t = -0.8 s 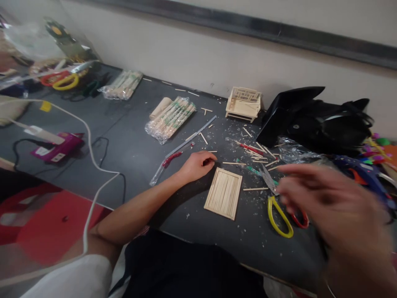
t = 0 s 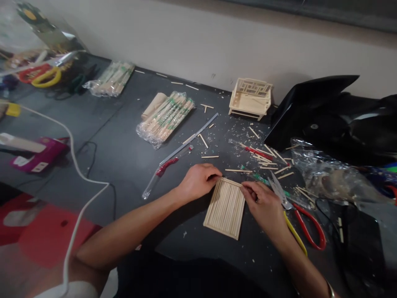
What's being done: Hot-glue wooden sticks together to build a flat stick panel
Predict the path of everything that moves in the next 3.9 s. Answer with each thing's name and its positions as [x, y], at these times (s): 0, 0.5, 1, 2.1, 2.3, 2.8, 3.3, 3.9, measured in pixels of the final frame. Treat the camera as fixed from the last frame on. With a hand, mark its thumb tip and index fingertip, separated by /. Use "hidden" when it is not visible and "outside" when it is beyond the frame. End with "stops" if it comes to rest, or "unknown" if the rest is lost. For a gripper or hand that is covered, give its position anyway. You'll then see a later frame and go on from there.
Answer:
flat wooden stick panel: [225, 208] [225, 207] [228, 206] [239, 176] [241, 177] [236, 184] [227, 189] [212, 208]
left hand: [216, 177]/[223, 180] [218, 177]/[223, 181] [225, 178]/[227, 181] [224, 180]/[228, 172] [228, 183]/[227, 176] [231, 189]/[229, 183] [229, 181]/[229, 172] [220, 192]/[232, 188]
right hand: [243, 186]/[239, 188] [242, 184]/[239, 188] [249, 185]/[244, 184] [261, 178]/[279, 159] [256, 179]/[247, 173] [243, 186]/[238, 181] [234, 190]/[231, 187] [239, 184]/[239, 186]

